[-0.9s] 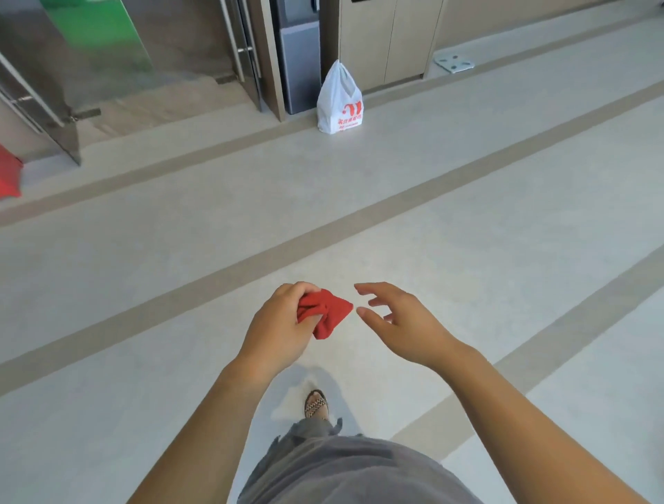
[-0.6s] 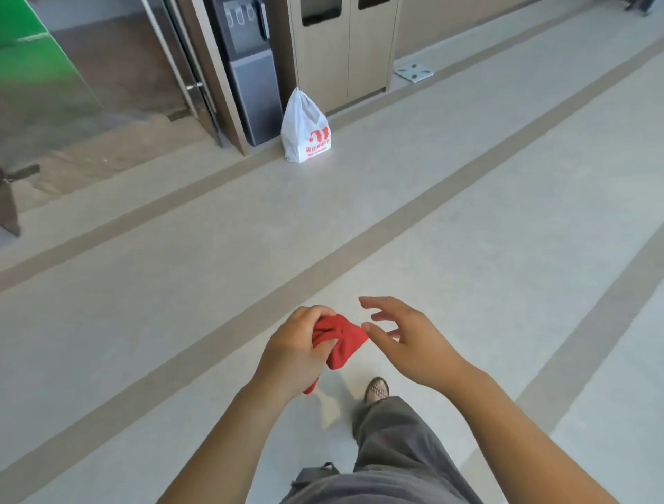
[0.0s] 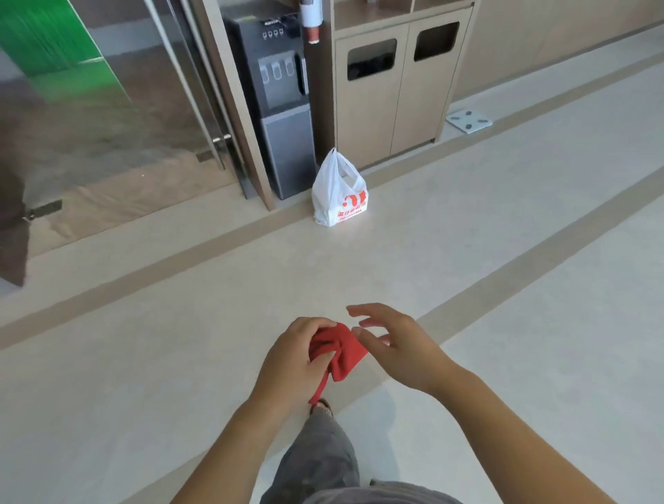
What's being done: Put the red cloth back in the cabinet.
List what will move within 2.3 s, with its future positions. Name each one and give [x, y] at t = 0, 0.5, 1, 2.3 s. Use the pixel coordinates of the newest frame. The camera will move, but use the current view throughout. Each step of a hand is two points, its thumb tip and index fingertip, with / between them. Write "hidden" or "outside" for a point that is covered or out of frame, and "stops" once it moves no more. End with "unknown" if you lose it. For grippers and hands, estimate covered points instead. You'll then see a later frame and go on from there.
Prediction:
red cloth: [339, 349] [324, 145] [358, 69] outside
left hand: [329, 347]/[340, 325] [322, 144]/[328, 133] [356, 68]/[360, 62] outside
right hand: [353, 327]/[346, 306] [336, 136]/[332, 132] [368, 62]/[363, 56] outside

